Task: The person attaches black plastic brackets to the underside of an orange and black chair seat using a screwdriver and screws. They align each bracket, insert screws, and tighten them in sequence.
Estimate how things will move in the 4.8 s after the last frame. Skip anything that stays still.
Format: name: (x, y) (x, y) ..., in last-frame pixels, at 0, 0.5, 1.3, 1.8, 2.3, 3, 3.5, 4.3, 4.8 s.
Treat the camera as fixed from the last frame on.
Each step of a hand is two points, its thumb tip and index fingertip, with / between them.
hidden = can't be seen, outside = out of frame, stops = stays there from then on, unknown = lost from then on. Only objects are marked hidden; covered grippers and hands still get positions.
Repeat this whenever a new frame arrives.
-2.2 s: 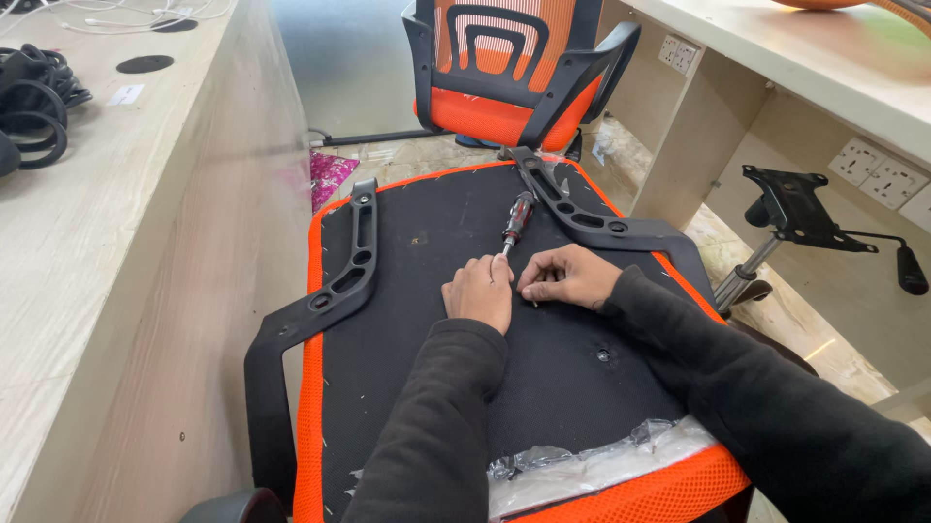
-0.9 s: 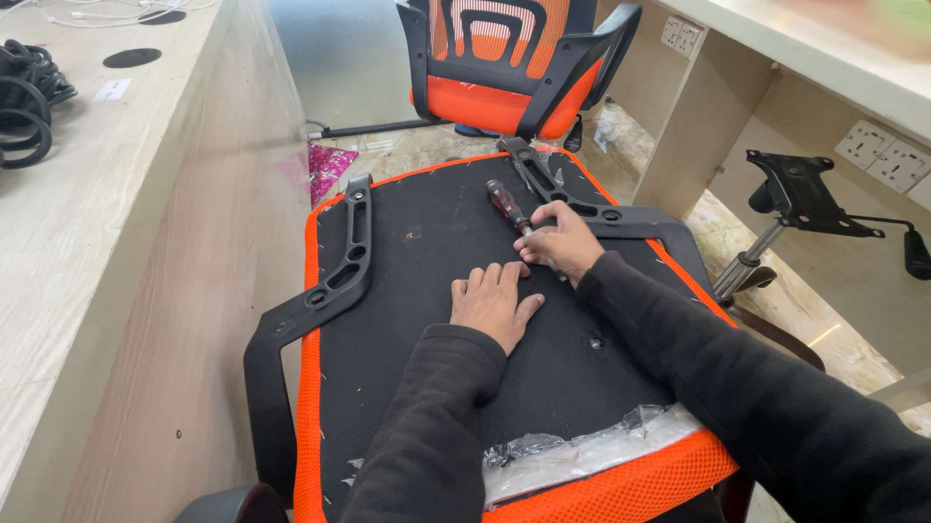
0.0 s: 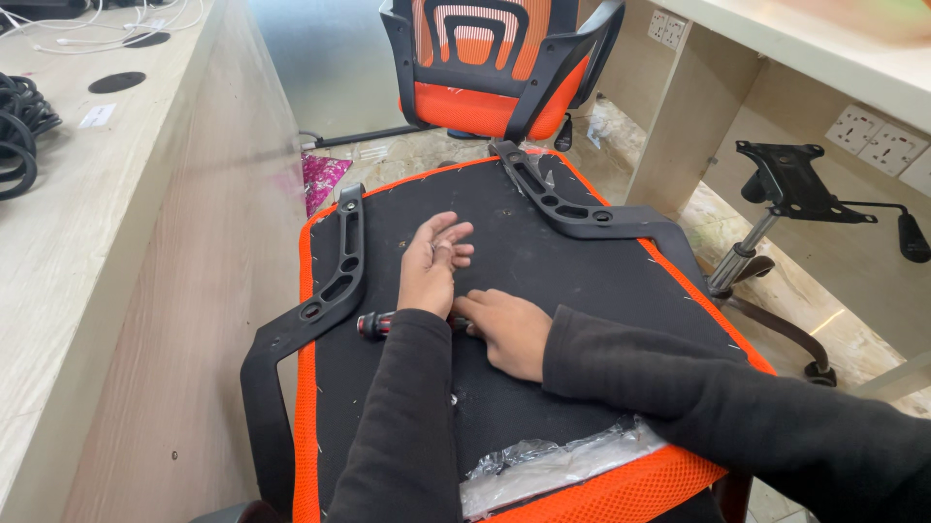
red and black screwdriver: (454, 324) (446, 362) (496, 313) (489, 318) stops
small metal screw: hidden (413, 241) (423, 244) hidden hidden hidden (529, 167) hidden hidden
left hand: (447, 238)/(457, 215) (431, 228)/(439, 215) (436, 217)/(445, 218) (503, 284)/(485, 226) (515, 267)/(488, 215) (524, 261)/(497, 225) (525, 261)/(499, 225) (532, 263)/(504, 225) (522, 262)/(503, 230)
right hand: (479, 333)/(452, 312) (478, 369)/(452, 351) (510, 321)/(486, 301) (508, 264)/(501, 261) (513, 228)/(516, 221) (518, 212)/(497, 189) (537, 171)/(529, 165) (508, 187)/(504, 180) (509, 193)/(507, 184)

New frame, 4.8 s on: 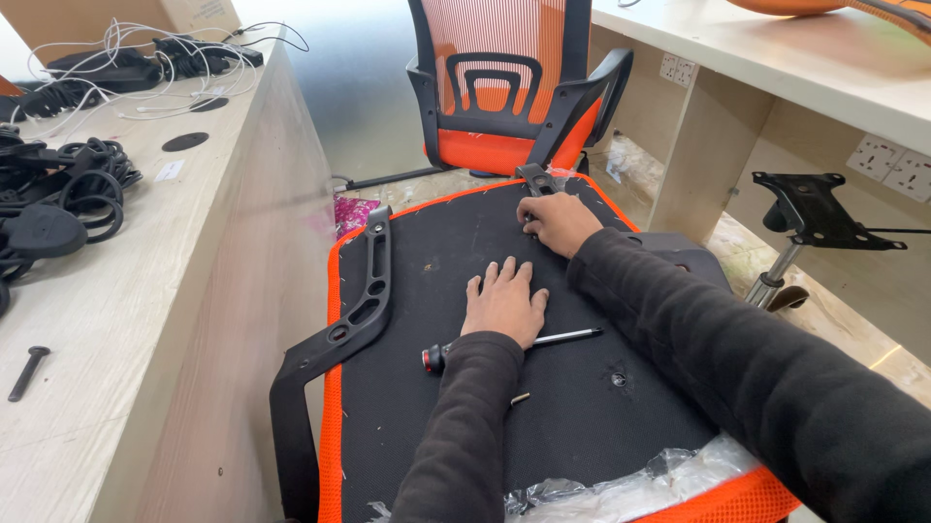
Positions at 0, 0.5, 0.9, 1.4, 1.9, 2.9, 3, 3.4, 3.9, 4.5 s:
small metal screw: hidden (537, 215) (529, 232) stops
right hand: (529, 228)/(527, 220) (541, 207)/(533, 198) (530, 227)/(528, 216) (532, 229)/(536, 220) (526, 232)/(529, 219) (544, 231)/(530, 225) (536, 232)/(534, 226) (524, 226)/(547, 224) (515, 227)/(537, 221) (530, 223)/(529, 217)

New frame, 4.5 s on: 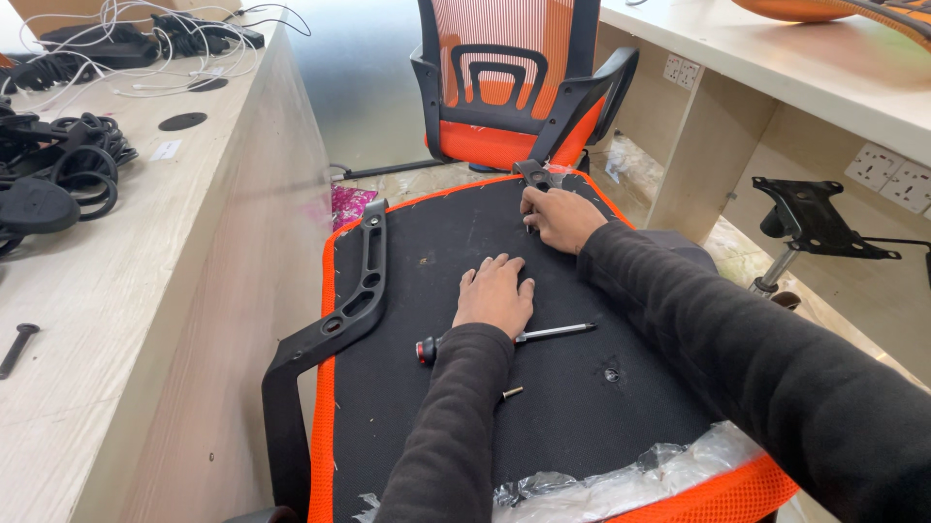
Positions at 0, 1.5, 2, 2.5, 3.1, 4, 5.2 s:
right hand: (530, 218)/(529, 213) (515, 236)/(532, 218) (517, 228)/(531, 218) (524, 224)/(526, 216) stops

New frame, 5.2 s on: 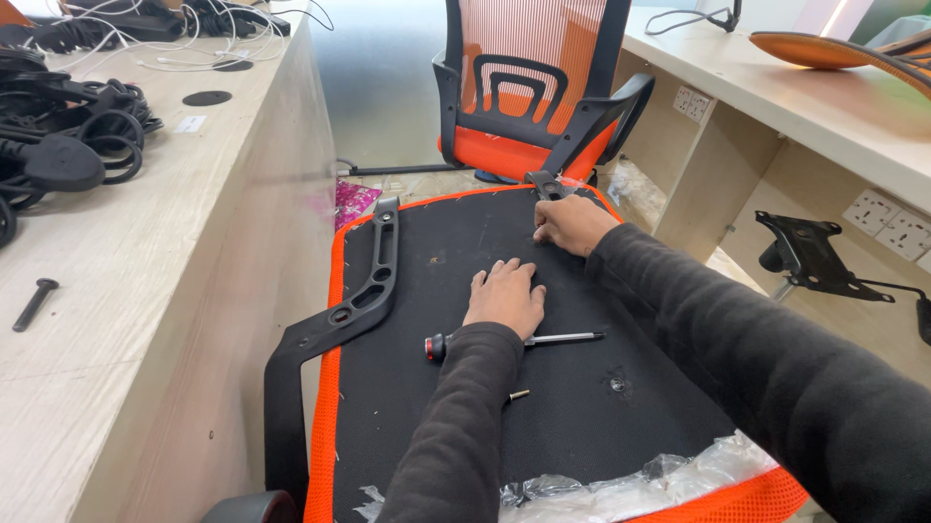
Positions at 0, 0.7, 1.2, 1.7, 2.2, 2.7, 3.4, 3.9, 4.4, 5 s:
red and black screwdriver: (514, 341) (514, 341) (514, 341) (514, 341) (514, 341) (514, 341) (514, 341) (500, 339) (553, 211) (569, 154)
left hand: (540, 289)/(529, 268) (538, 290)/(527, 269) (538, 289)/(528, 268) (539, 289)/(528, 268) (538, 288)/(529, 267) (537, 289)/(528, 268) (531, 265)/(531, 256) (509, 226)/(511, 224) (510, 223)/(516, 211) (546, 254)/(530, 222)
right hand: (536, 235)/(544, 227) (536, 238)/(534, 228) (539, 234)/(539, 226) (536, 235)/(545, 227) (536, 237)/(539, 227) (538, 235)/(539, 226) (533, 239)/(535, 216) (520, 356)/(514, 340) (563, 230)/(553, 237) (562, 194)/(559, 191)

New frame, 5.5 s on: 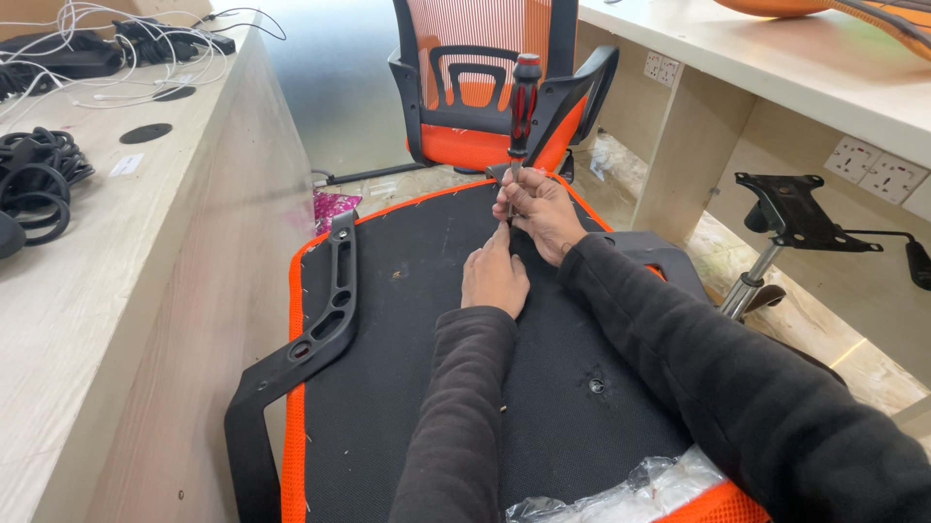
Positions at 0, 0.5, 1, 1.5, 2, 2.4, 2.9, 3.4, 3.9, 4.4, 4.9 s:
red and black screwdriver: (518, 144) (510, 149) (506, 149) (518, 148) (512, 152) (503, 157) (496, 158) (496, 160) (487, 161) (499, 159) (501, 160)
left hand: (516, 257)/(500, 222) (517, 247)/(499, 224) (506, 230)/(499, 224) (505, 233)/(498, 226) (507, 231)/(499, 227) (507, 220)/(503, 218) (506, 221)/(503, 216) (505, 224)/(504, 218) (504, 224)/(504, 218) (507, 228)/(507, 216) (509, 231)/(504, 219)
right hand: (510, 181)/(504, 183) (505, 193)/(499, 191) (505, 197)/(501, 194) (506, 193)/(503, 194) (503, 198)/(501, 196) (498, 201)/(497, 196) (492, 195)/(496, 193) (491, 200)/(489, 197) (492, 200)/(487, 197) (494, 199)/(490, 199) (499, 202)/(496, 198)

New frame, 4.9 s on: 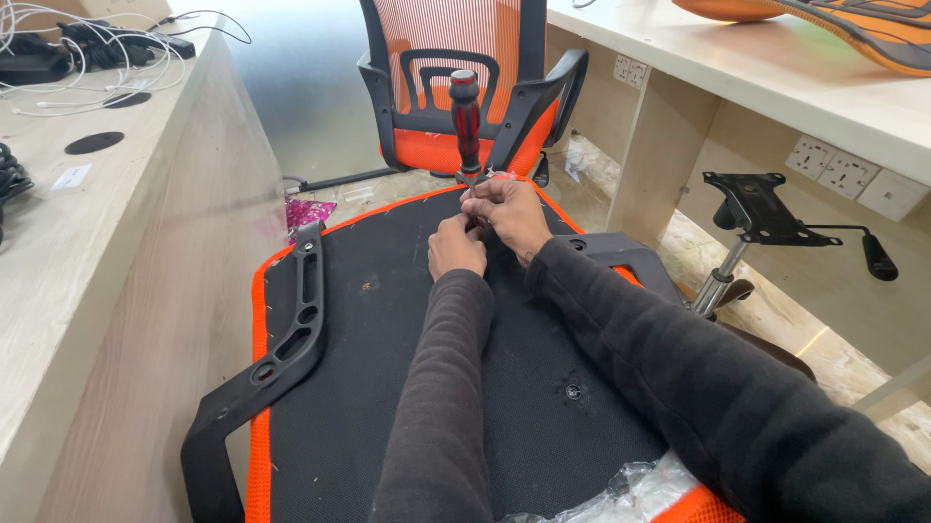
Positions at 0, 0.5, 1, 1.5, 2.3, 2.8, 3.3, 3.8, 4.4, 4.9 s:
red and black screwdriver: (470, 160) (473, 156) (490, 154) (465, 159) (466, 158) (470, 160) (466, 160) (461, 165) (486, 152) (466, 158)
left hand: (480, 231)/(474, 219) (480, 227)/(475, 219) (478, 232)/(475, 218) (474, 230)/(471, 223) (479, 226)/(477, 218) (479, 232)/(478, 224) (479, 228)/(479, 222) (483, 230)/(475, 221) (489, 247)/(478, 221) (491, 248)/(478, 219)

